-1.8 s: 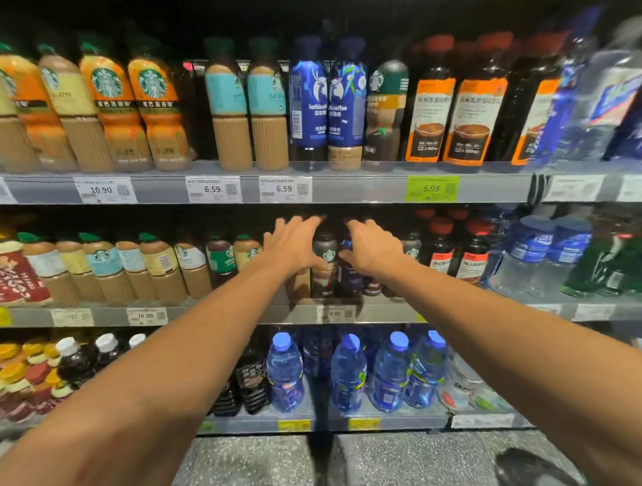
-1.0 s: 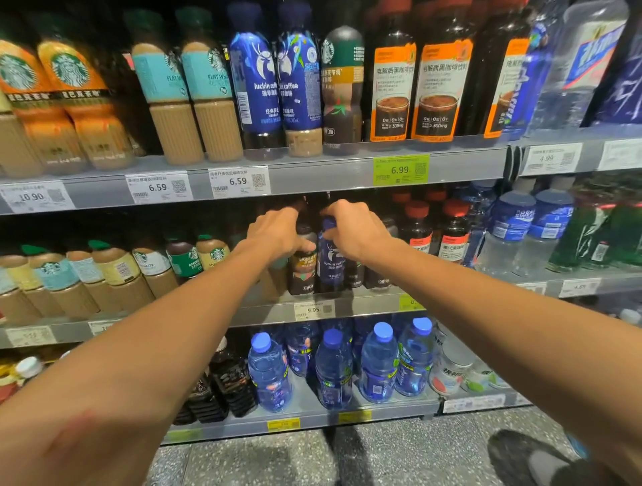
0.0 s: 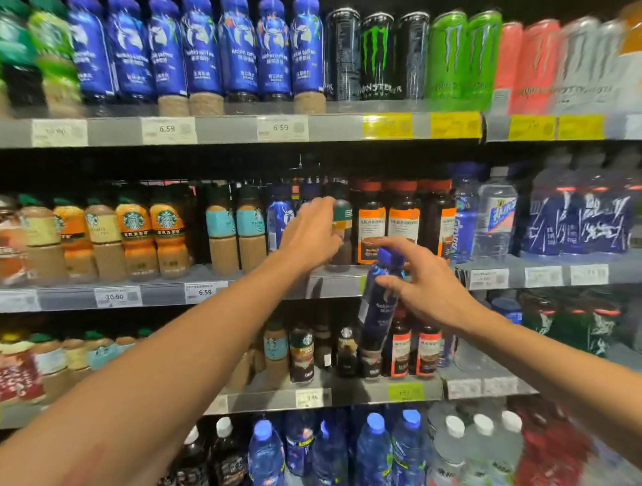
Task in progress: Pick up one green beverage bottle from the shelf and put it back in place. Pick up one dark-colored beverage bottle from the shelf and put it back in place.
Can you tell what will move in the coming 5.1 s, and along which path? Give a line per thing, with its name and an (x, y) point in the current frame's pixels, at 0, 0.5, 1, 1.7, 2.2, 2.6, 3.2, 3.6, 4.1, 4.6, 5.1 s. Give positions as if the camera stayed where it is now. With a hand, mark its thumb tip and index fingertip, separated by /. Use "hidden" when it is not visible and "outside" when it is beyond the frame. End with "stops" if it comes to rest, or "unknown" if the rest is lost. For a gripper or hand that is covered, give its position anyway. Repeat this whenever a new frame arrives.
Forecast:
blue Luckin black coffee bottle: (379, 301) (376, 213) (338, 225) stops
dark Starbucks coffee bottle with black cap: (340, 225) (333, 222) (173, 222) (276, 288) (326, 346) (324, 344) hidden hidden hidden hidden hidden
teal-label Starbucks coffee bottle: (276, 351) (276, 351) (276, 351) (276, 351) (276, 351) (276, 351) (276, 351) (277, 351) (274, 349) (265, 352) (254, 356)
left hand: (337, 236)/(335, 206) (353, 207)/(334, 174) (193, 200)/(165, 159) (279, 244)/(269, 219) (274, 350)/(271, 327) (269, 347)/(265, 313) (243, 338)/(238, 308) (210, 359)/(213, 313) (232, 345)/(233, 315) (235, 349)/(228, 317) (217, 373)/(225, 337)
right hand: (378, 279)/(373, 245) (375, 187)/(374, 153) (332, 206)/(339, 197) (250, 292)/(263, 255) (310, 358)/(324, 311) (316, 351)/(326, 312) (271, 349)/(281, 311) (267, 336)/(272, 312) (260, 329)/(264, 312) (251, 342)/(254, 315) (241, 365)/(228, 327)

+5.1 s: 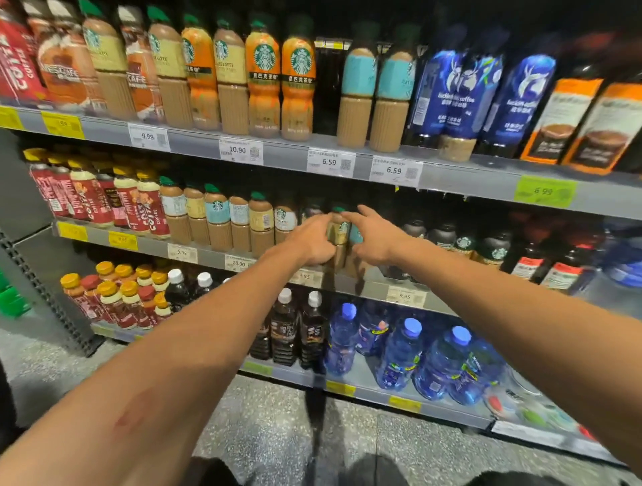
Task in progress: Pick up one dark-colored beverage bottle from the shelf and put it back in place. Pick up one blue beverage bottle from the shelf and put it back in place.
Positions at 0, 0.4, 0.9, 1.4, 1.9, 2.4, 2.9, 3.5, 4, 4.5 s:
blue Luckin black coffee bottle: (518, 98) (518, 98) (518, 98) (518, 98) (518, 98) (518, 98) (521, 106) (532, 91) (548, 82) (364, 52)
left hand: (332, 250)/(339, 218) (387, 238)/(386, 197) (517, 199)/(523, 136) (531, 49)/outside outside outside outside outside outside (274, 3)/outside
right hand: (355, 249)/(343, 209) (449, 242)/(442, 194) outside outside outside outside (526, 48)/(540, 40) (520, 91)/(554, 28) (541, 91)/(538, 18) (356, 31)/outside

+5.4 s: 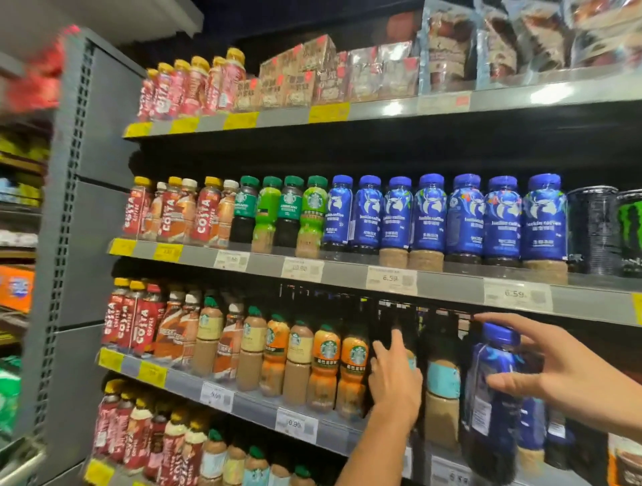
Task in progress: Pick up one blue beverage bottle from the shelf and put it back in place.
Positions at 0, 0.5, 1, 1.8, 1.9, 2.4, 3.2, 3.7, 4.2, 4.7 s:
blue Luckin black coffee bottle: (492, 403) (422, 376) (408, 377) stops
teal-label Starbucks flat white bottle: (406, 371) (379, 373) (379, 374) (382, 378) (381, 377) (376, 375) stops
teal-label Starbucks flat white bottle: (442, 391) (442, 391) (442, 391) (433, 404) (439, 414) (439, 414) hidden hidden (437, 394) (434, 356)
left hand: (418, 366)/(398, 325) (389, 360)/(377, 320) (385, 365)/(379, 323) (398, 388)/(386, 329) (409, 401)/(396, 339) (434, 418)/(441, 400) (444, 415)/(439, 396) (444, 428)/(439, 399) (445, 406)/(437, 383) (410, 364)/(412, 352)
right hand: (489, 387)/(477, 316) (419, 367)/(420, 318) (395, 363)/(402, 327) (430, 376)/(415, 345) (454, 404)/(438, 376) (529, 474)/(509, 459) (510, 399)/(492, 389) (479, 369)/(468, 357) (443, 347)/(456, 370) (414, 352)/(436, 309)

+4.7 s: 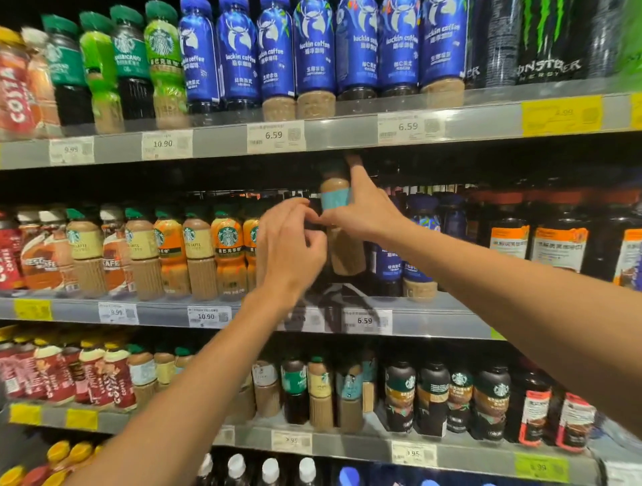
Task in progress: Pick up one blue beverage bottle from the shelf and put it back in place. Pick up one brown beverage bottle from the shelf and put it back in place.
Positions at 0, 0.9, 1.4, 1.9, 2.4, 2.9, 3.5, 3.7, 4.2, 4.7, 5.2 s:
blue Luckin black coffee bottle: (318, 243) (318, 243) (324, 245) (347, 240) (367, 246) (354, 245) (351, 249) stops
teal-label Starbucks flat white bottle: (341, 218) (346, 252) (352, 249) (341, 248) (330, 247) (320, 245) stops
green-label Starbucks black coffee bottle: (295, 391) (295, 391) (295, 391) (295, 391) (295, 391) (295, 391) (295, 391) (295, 391) (287, 397) (289, 399) (380, 403)
left hand: (313, 230)/(316, 217) (321, 214)/(314, 193) (337, 213)/(330, 200) (360, 193)/(351, 182) (350, 230)/(347, 216) (327, 220)/(314, 206) (328, 219)/(320, 195) (313, 221)/(315, 194) (230, 320)/(237, 317) (248, 327)/(247, 320) (271, 375)/(265, 357)
right hand: (318, 216)/(340, 169) (326, 241)/(346, 209) (340, 223)/(345, 208) (340, 220)/(351, 220) (355, 209)/(369, 209) (335, 221)/(343, 193) (347, 227)/(349, 201) (343, 245)/(335, 215) (280, 397)/(283, 374) (281, 379)/(277, 355) (375, 380)/(369, 357)

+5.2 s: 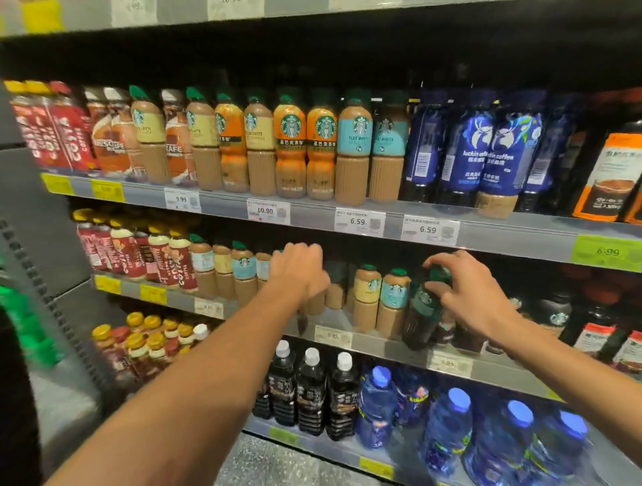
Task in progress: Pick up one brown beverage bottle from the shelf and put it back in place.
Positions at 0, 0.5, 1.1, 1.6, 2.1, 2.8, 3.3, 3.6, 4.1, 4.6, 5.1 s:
green-label Starbucks black coffee bottle: (425, 309) (413, 303) (414, 308) (410, 299) stops
yellow-label Starbucks latte bottle: (285, 282) (285, 282) (285, 282) (285, 282) (285, 282) (285, 277) (319, 283) (327, 287) (314, 296) (314, 296) hidden
teal-label Starbucks coffee bottle with green cap: (245, 273) (245, 273) (245, 273) (245, 273) (245, 273) (245, 273) (245, 273) (245, 271) (246, 269) (227, 273) (207, 279)
left hand: (321, 271)/(315, 255) (271, 285)/(256, 254) (277, 306)/(263, 263) (288, 295)/(278, 259) (254, 323)/(235, 284) (272, 296)/(265, 261) (282, 276)/(286, 240) (245, 273)/(240, 231) (247, 277)/(228, 239) (244, 264)/(227, 242) (218, 271)/(189, 258)
right hand: (426, 287)/(421, 266) (413, 269)/(420, 267) (416, 281)/(420, 273) (337, 299)/(336, 268) (290, 277)/(286, 249) (279, 259)/(275, 241) (316, 256)/(314, 236) (326, 261)/(326, 251) (251, 261)/(245, 234) (223, 233)/(229, 231) (184, 242)/(197, 230)

